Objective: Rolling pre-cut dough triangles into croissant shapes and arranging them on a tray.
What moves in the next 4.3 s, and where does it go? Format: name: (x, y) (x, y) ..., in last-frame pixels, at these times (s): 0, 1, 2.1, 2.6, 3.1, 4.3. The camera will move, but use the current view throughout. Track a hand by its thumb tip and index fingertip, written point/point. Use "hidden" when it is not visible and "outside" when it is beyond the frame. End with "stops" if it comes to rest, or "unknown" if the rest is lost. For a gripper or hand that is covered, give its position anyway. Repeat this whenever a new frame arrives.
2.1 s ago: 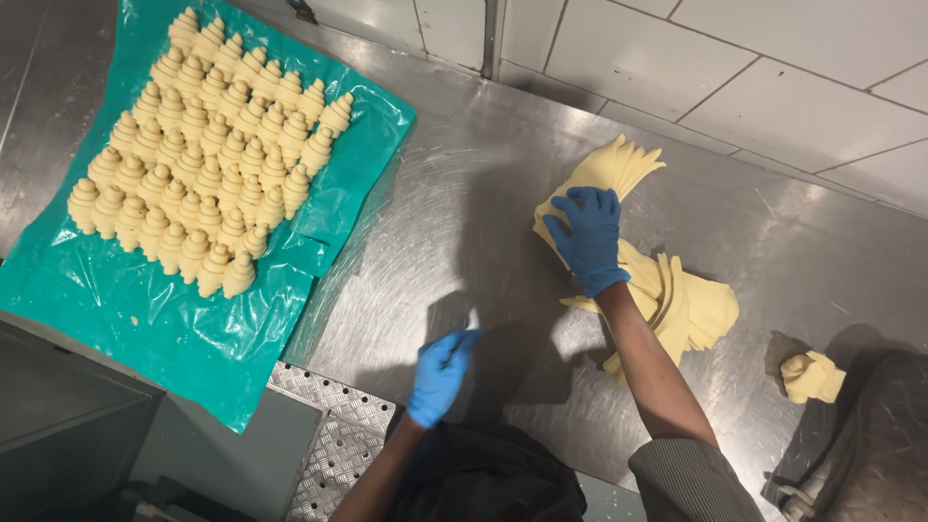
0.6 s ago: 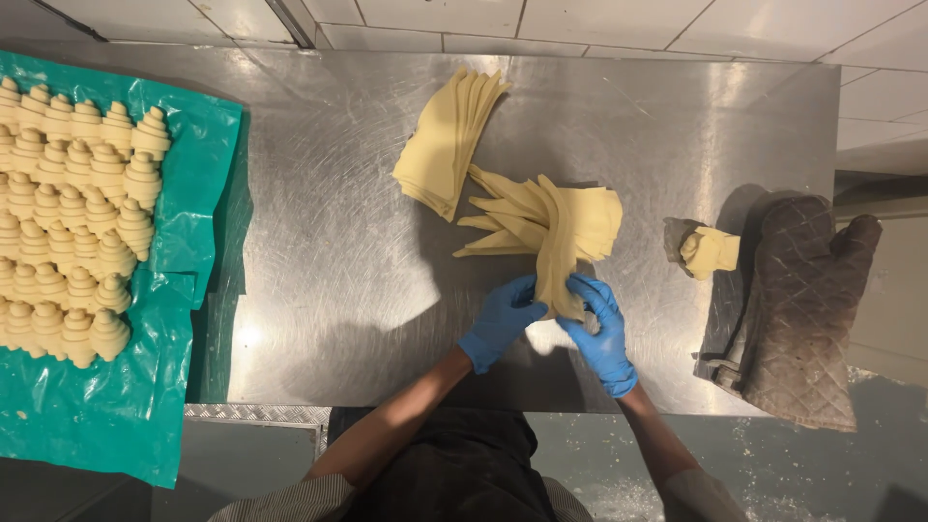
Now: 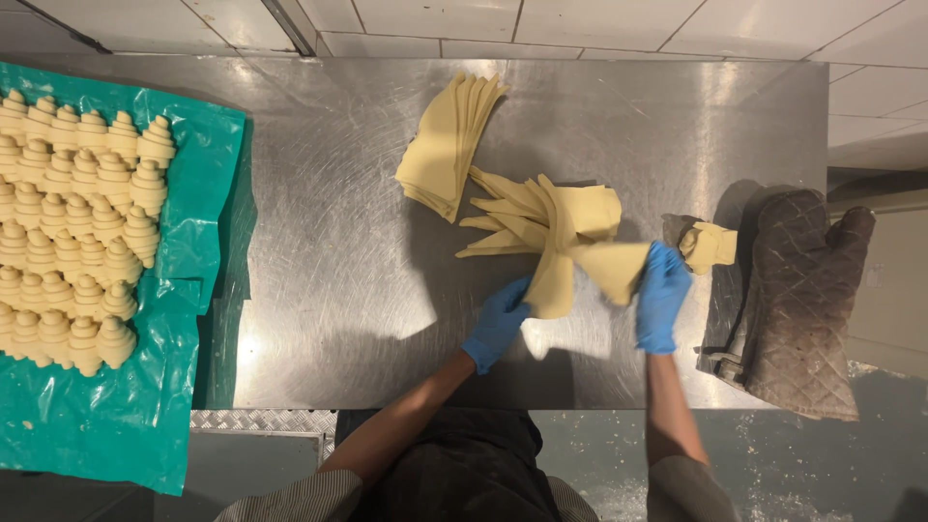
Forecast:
dough triangle for a croissant: (609, 270) (446, 320) (382, 318) (376, 318) (325, 333) (341, 313)
dough triangle for a croissant: hidden hidden (459, 307) (688, 208) (546, 219) (546, 219)
left hand: (530, 309)/(535, 282) (442, 338)/(447, 307) (354, 318)/(375, 307) (313, 337)/(339, 321) (290, 336)/(302, 316) (375, 406)/(349, 361)
right hand: (656, 247)/(641, 257) (453, 333)/(451, 323) (456, 326)/(446, 322) (648, 217)/(647, 222) (428, 319)/(446, 302) (335, 280)/(333, 278)

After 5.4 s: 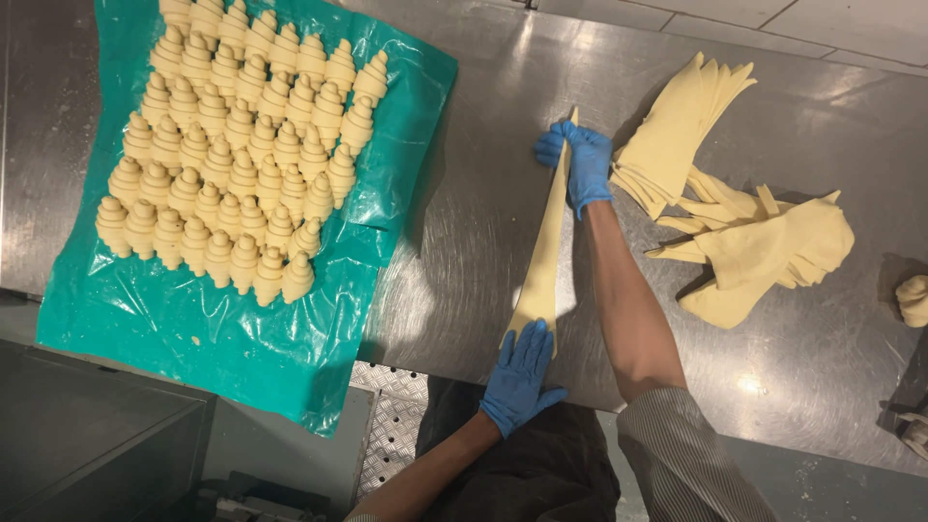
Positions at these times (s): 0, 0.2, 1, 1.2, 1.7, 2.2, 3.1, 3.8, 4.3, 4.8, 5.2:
dough triangle for a croissant: (544, 261) (546, 258) (546, 272) (547, 279) (543, 276) (545, 282) (542, 278) (548, 262) (564, 265) (581, 314) (595, 327)
left hand: (564, 392)/(544, 332) (565, 393)/(545, 333) (527, 397)/(515, 343) (530, 422)/(515, 360) (540, 417)/(527, 346) (541, 416)/(530, 338) (529, 328)/(537, 305) (538, 298)/(544, 267) (553, 278)/(556, 247) (568, 314)/(577, 289) (583, 333)/(594, 306)
right hand: (563, 119)/(554, 132) (565, 107)/(559, 118) (541, 379)/(561, 345) (544, 399)/(560, 365) (521, 383)/(536, 349) (527, 378)/(544, 344) (544, 329)/(544, 312) (547, 302)/(555, 274) (563, 285)/(610, 209) (601, 330)/(604, 257) (622, 341)/(654, 327)

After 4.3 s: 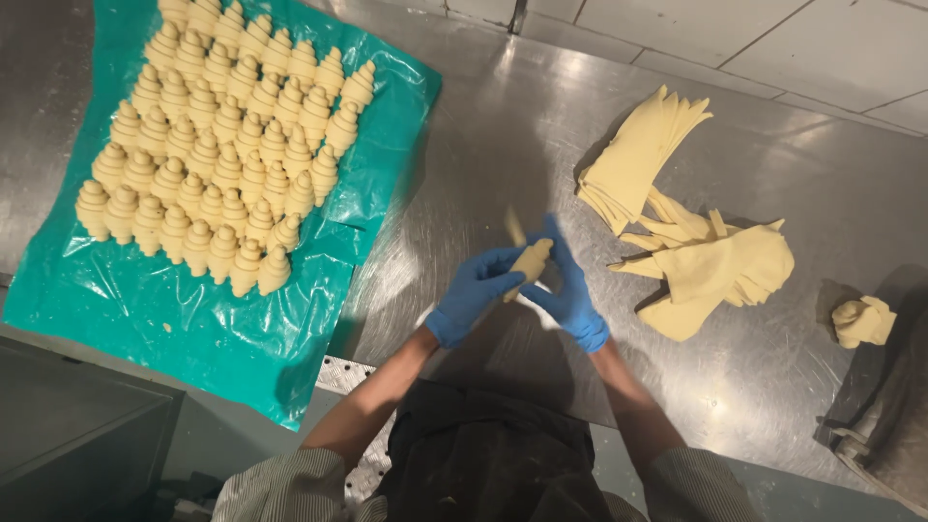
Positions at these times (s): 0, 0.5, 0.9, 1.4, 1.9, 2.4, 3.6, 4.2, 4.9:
dough triangle for a croissant: (528, 267) (541, 307) (552, 318) (562, 321) (566, 319) (571, 314) (549, 307) (507, 314) (305, 294)
left hand: (518, 279)/(522, 251) (531, 312)/(540, 291) (543, 330)/(556, 307) (556, 335)/(569, 310) (563, 335)/(577, 317) (562, 333)/(581, 310) (554, 338)/(566, 295) (498, 341)/(514, 304) (300, 314)/(268, 287)
right hand: (526, 284)/(570, 216) (558, 327)/(563, 258) (577, 338)/(607, 326) (587, 348)/(591, 287) (590, 343)/(596, 288) (594, 337)/(600, 286) (603, 319)/(604, 279) (519, 312)/(515, 270) (503, 301)/(506, 266)

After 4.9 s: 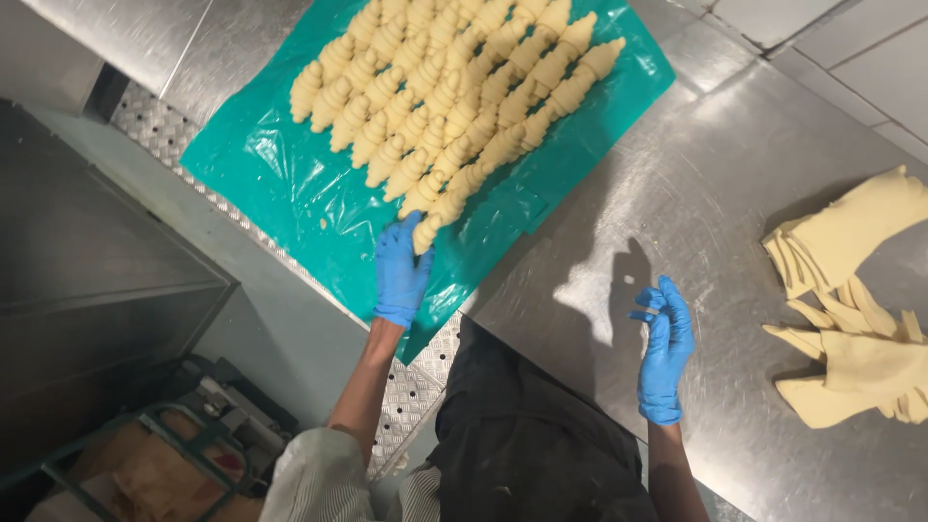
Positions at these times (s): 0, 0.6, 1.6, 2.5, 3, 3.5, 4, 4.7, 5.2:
dough triangle for a croissant: (874, 362) (874, 362) outside (643, 334) (626, 344) (638, 326) (659, 309) (657, 301) (663, 308)
left hand: (431, 248)/(419, 212) (432, 237)/(416, 210) (660, 373)/(654, 322) (609, 345)/(626, 339) (580, 376)/(589, 373) (625, 428)/(634, 367) (625, 429)/(634, 366) (630, 431)/(638, 369) (602, 404)/(604, 336)
right hand: (658, 313)/(664, 280) (670, 346)/(689, 321) outside (676, 329)/(653, 313) (648, 319)/(647, 305) (665, 294)/(662, 287) (726, 232)/(713, 230) (751, 170)/(736, 176) (653, 387)/(681, 363)

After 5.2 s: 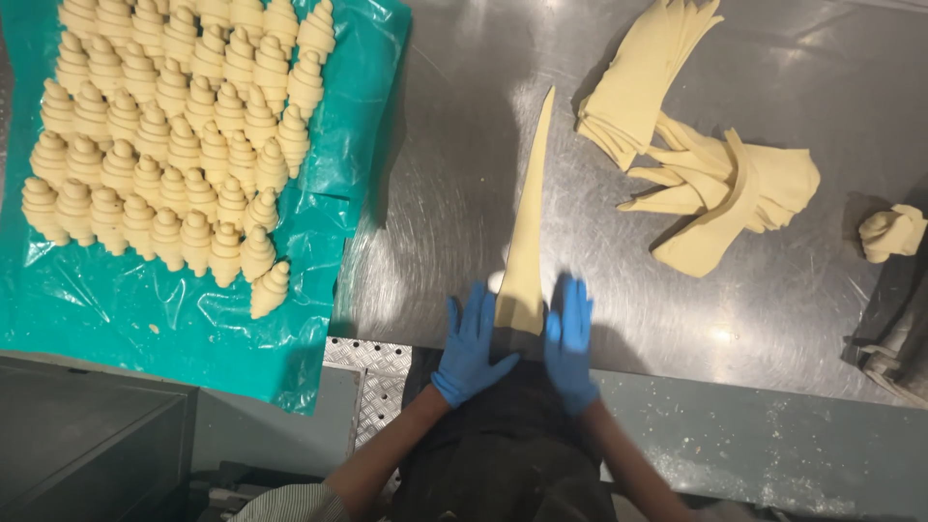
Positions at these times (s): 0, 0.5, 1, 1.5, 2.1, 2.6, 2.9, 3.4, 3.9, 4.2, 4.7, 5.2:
dough triangle for a croissant: (525, 239) (525, 256) (522, 246) (527, 239) (523, 244) (521, 250) (524, 249) (525, 241) (559, 271) (565, 288) (573, 302) (573, 297)
left hand: (517, 353)/(485, 292) (505, 371)/(498, 322) (508, 387)/(508, 328) (512, 354)/(514, 306) (519, 329)/(515, 277) (511, 301)/(515, 271) (514, 292)/(518, 260) (520, 270)/(530, 231) (544, 279)/(560, 263) (558, 300)/(566, 271) (566, 308)/(577, 280) (567, 303)/(585, 283)
right hand: (549, 317)/(562, 282) (526, 360)/(542, 326) (502, 365)/(516, 329) (518, 347)/(528, 311) (525, 318)/(528, 289) (527, 298)/(527, 276) (526, 289)/(528, 267) (534, 277)/(572, 222) (569, 294)/(567, 222) (592, 315)/(592, 272) (595, 316)/(593, 253) (602, 311)/(600, 258)

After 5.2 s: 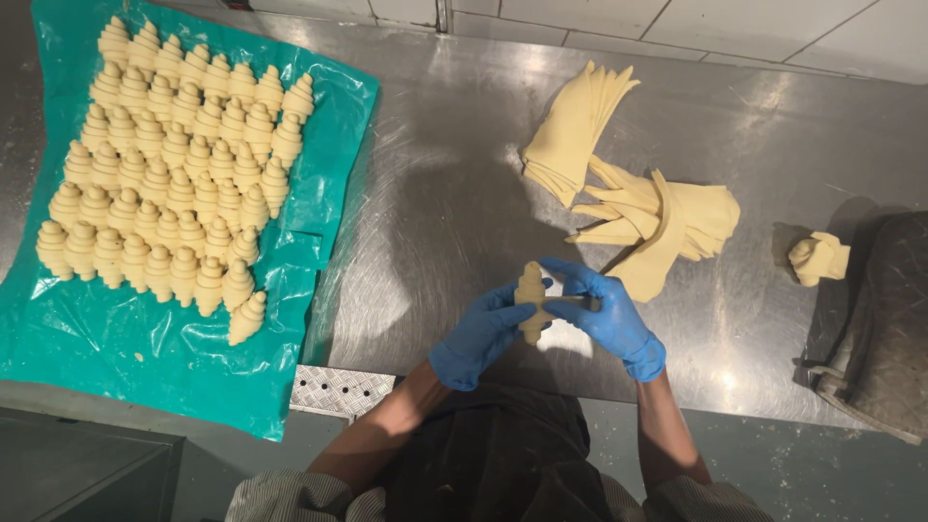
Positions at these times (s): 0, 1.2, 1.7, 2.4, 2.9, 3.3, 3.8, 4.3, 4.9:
dough triangle for a croissant: (246, 318) (246, 318) (246, 318) (246, 318) (258, 322) (243, 328) (228, 312) (226, 309) (216, 313)
dough triangle for a croissant: (531, 302) (538, 298) (539, 295) (479, 299) (216, 356) (188, 323) (196, 317) (177, 318) (186, 315)
left hand: (525, 305)/(542, 289) (532, 303)/(551, 286) (531, 304)/(543, 278) (467, 305)/(483, 279) (238, 365)/(219, 346) (209, 333)/(170, 306) (210, 332)/(183, 306) (195, 332)/(165, 307) (203, 331)/(170, 302)
right hand: (553, 309)/(549, 262) (560, 297)/(560, 260) (560, 297)/(560, 258) (493, 284)/(490, 242) (293, 335)/(259, 320) (255, 343)/(229, 331) (239, 336)/(222, 329) (229, 351)/(209, 337) (240, 344)/(221, 336)

